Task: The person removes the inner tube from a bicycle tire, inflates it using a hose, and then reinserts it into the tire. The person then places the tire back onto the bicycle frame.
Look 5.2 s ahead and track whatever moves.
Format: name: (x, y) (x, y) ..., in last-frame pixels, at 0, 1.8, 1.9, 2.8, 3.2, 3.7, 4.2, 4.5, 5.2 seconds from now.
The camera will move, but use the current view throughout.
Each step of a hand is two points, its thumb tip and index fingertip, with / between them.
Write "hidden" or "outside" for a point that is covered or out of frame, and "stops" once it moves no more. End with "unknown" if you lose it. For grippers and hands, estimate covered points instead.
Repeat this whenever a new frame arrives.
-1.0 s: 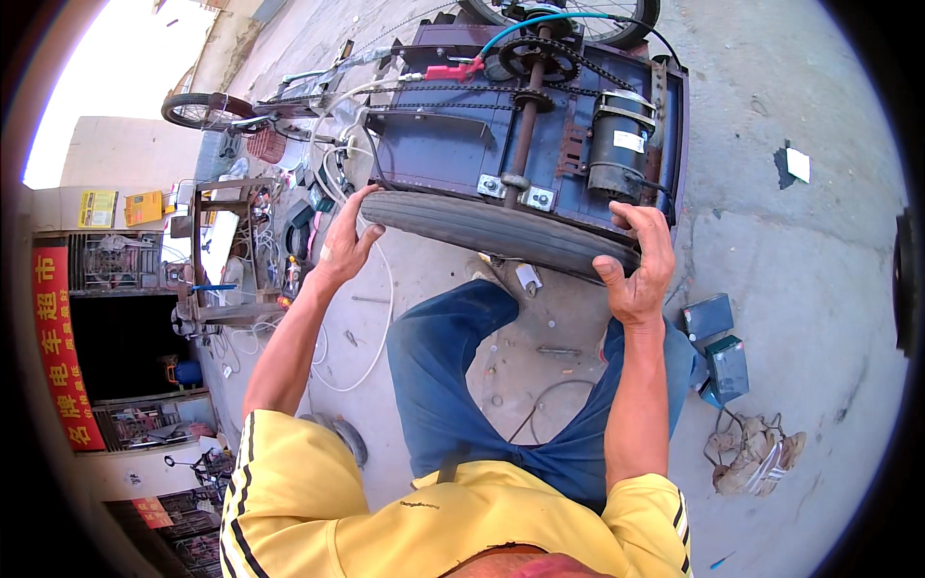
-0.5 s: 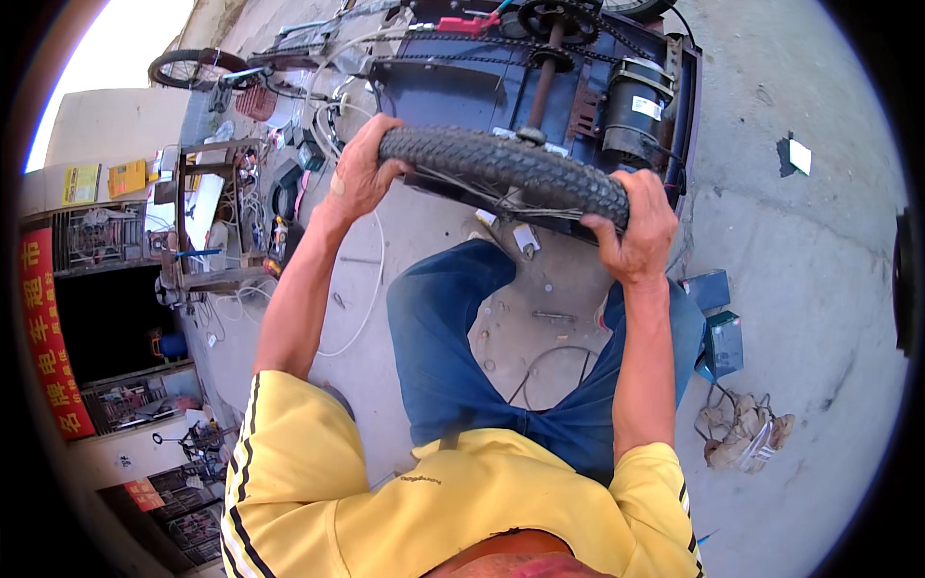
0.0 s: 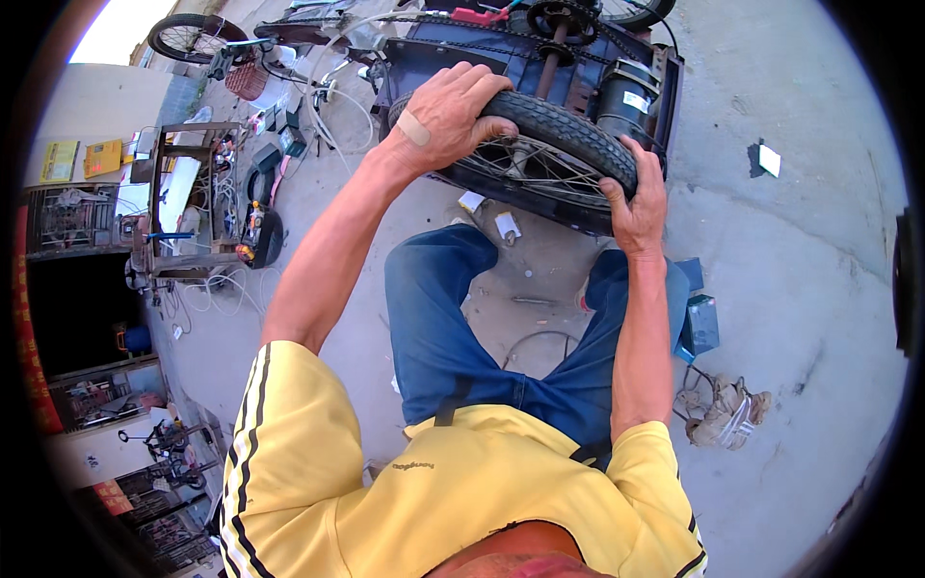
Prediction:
spoked wheel with black tire: (517, 152) (486, 161) (489, 161) (496, 155) (515, 157) (510, 156) (502, 149) (539, 134) (562, 121)
left hand: (508, 126)/(506, 84) (473, 144)/(441, 99) (475, 130)/(447, 84) (496, 88)/(475, 76) (473, 49)/(471, 66) (391, 133)/(402, 133) (575, 151)/(588, 134) (626, 158)/(638, 157) (639, 163)/(650, 166)
right hand: (602, 176)/(630, 142) (536, 127)/(560, 89) (534, 123)/(557, 89) (550, 129)/(594, 107) (557, 129)/(606, 115) (611, 144)/(635, 132) (578, 129)/(593, 85) (633, 136)/(657, 117) (675, 142)/(705, 121)

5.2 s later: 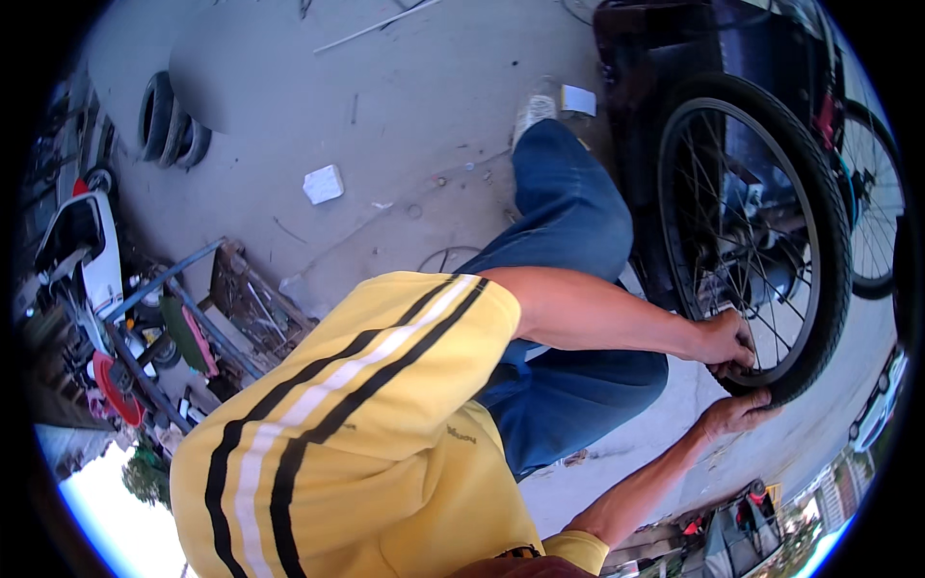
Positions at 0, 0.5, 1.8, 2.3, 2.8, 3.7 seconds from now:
spoked wheel with black tire: (752, 238) (753, 232) (741, 274) (744, 273) (746, 272) (744, 257)
left hand: (748, 359)/(745, 362) (765, 362)/(762, 366) (650, 212)/(647, 205) (550, 184)/(546, 182) (508, 238)/(506, 242) (516, 226)/(514, 230)
right hand: (770, 393)/(781, 390) (817, 350)/(827, 357) (815, 318)/(822, 322) unknown

